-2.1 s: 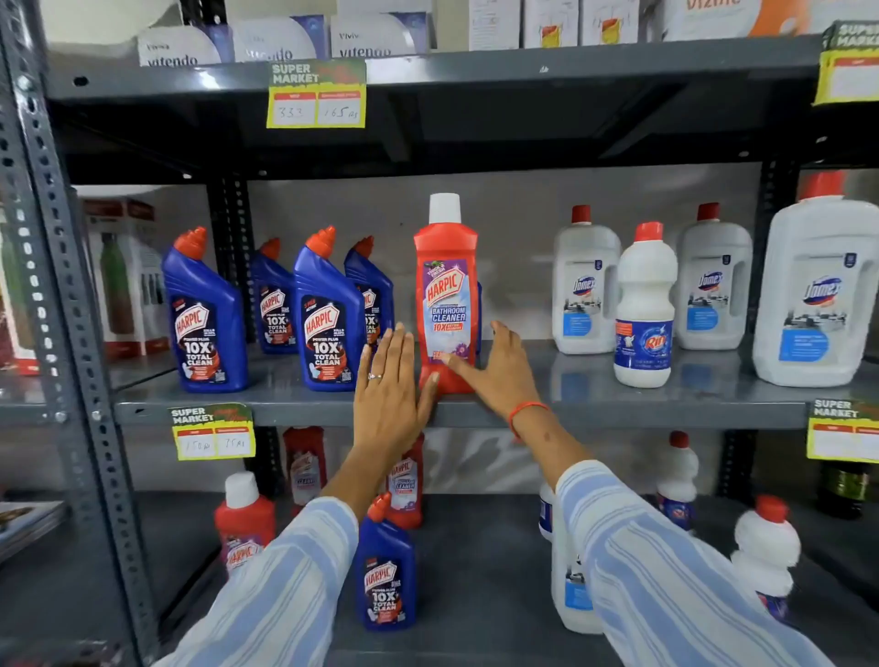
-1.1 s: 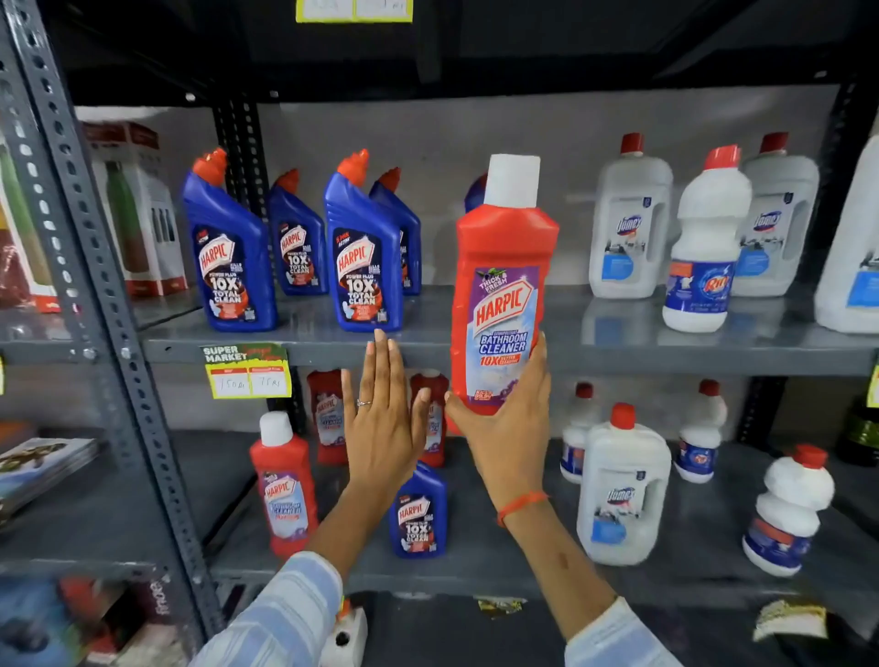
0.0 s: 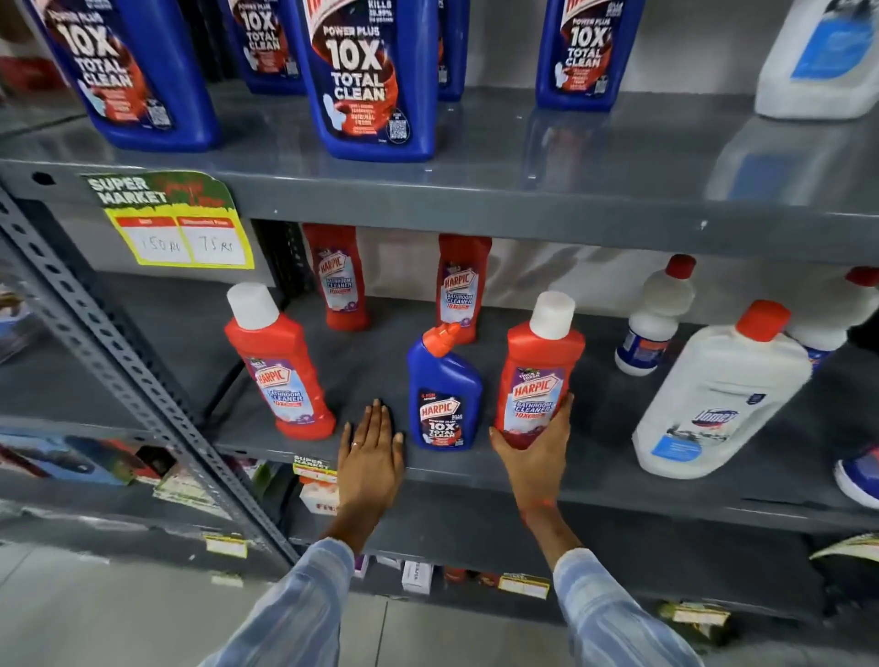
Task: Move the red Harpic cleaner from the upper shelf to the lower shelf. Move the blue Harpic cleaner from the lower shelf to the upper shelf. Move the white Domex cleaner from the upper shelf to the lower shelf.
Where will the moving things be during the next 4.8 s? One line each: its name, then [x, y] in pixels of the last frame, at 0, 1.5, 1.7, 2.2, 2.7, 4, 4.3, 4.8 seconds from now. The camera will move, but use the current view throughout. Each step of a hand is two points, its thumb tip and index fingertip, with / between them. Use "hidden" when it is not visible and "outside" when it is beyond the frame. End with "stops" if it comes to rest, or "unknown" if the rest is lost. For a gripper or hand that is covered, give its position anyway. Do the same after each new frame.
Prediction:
blue Harpic toilet cleaner bottle: [444, 392] [685, 152] outside outside outside outside stops
small white Rin bottle with red cap: outside outside outside outside outside outside outside [868, 418]
left hand: [395, 436]/[382, 420] [480, 216]/[483, 124] [540, 169]/[505, 83] [551, 159]/[498, 92] [550, 160]/[496, 87] outside outside [661, 453]/[618, 414]
right hand: [490, 432]/[563, 399] [572, 288]/[810, 164] [641, 80]/outside [583, 29]/outside [581, 22]/outside outside outside [801, 451]/[878, 426]

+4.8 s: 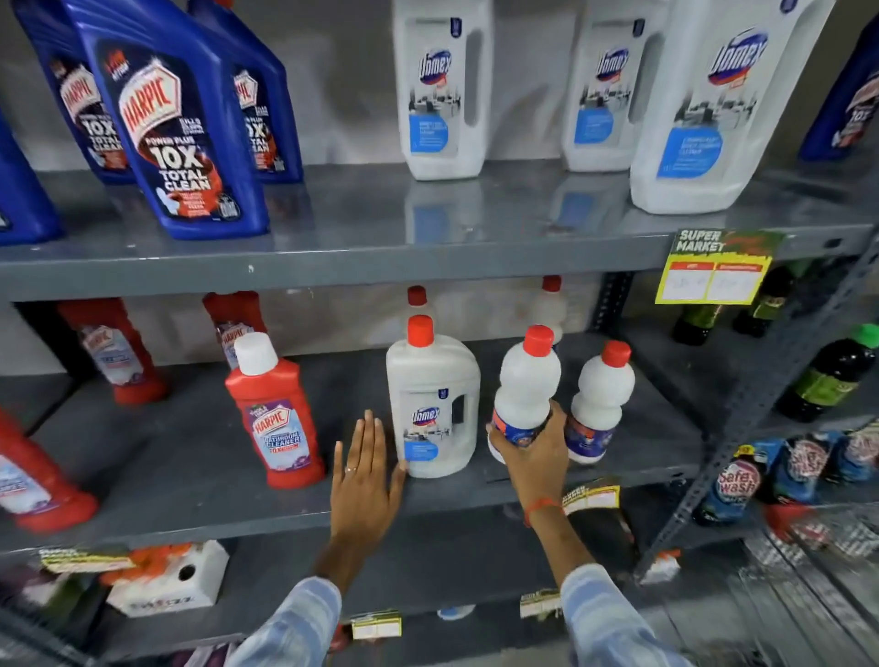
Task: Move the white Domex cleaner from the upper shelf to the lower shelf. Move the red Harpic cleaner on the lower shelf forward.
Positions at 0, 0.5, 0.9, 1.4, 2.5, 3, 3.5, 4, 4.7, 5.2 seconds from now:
small white Rin bottle with red cap: [525, 392] [510, 400] [507, 412] [507, 412] [507, 412] [507, 412] [507, 412] [507, 412] [487, 408] [433, 416]
large white Domex cleaner bottle: [433, 402] [433, 402] [433, 402] [434, 397] [524, 15] [482, 44] [479, 45] [477, 131] stops
left hand: [400, 457]/[375, 430] [387, 462]/[371, 466] [395, 464]/[374, 455] [368, 456]/[363, 452] [375, 217]/[336, 162] [371, 207]/[340, 173] [369, 208]/[336, 172] [395, 366]/[364, 316] [403, 506]/[368, 453] [399, 505]/[371, 448]
right hand: [486, 428]/[537, 397] [481, 439]/[524, 409] [412, 438]/[465, 401] [390, 430]/[453, 399] [418, 59]/outside [401, 81]/outside [400, 103]/[504, 63] [477, 313]/[528, 283] [457, 454]/[500, 421] [409, 464]/[448, 434]

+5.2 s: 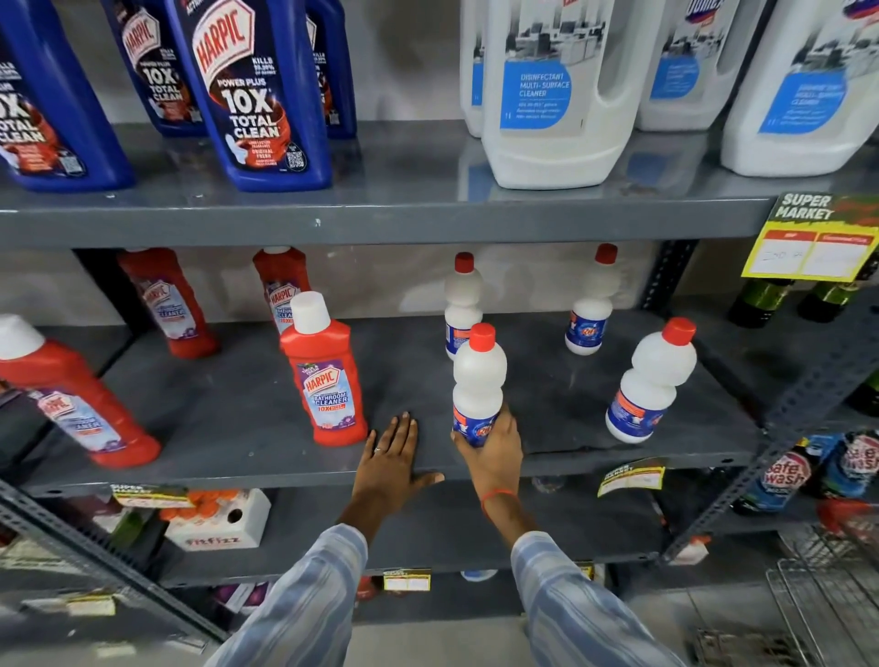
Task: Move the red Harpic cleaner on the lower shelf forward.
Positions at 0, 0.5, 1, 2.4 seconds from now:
red Harpic bathroom cleaner bottle: [323, 374] [323, 374] [323, 374] [234, 386]
left hand: [443, 469]/[412, 413] [444, 467]/[412, 412] [301, 437]/[272, 391] [236, 482]/[218, 431]
right hand: [452, 430]/[491, 403] [451, 429]/[504, 402] [320, 406]/[377, 373] [227, 454]/[276, 420]

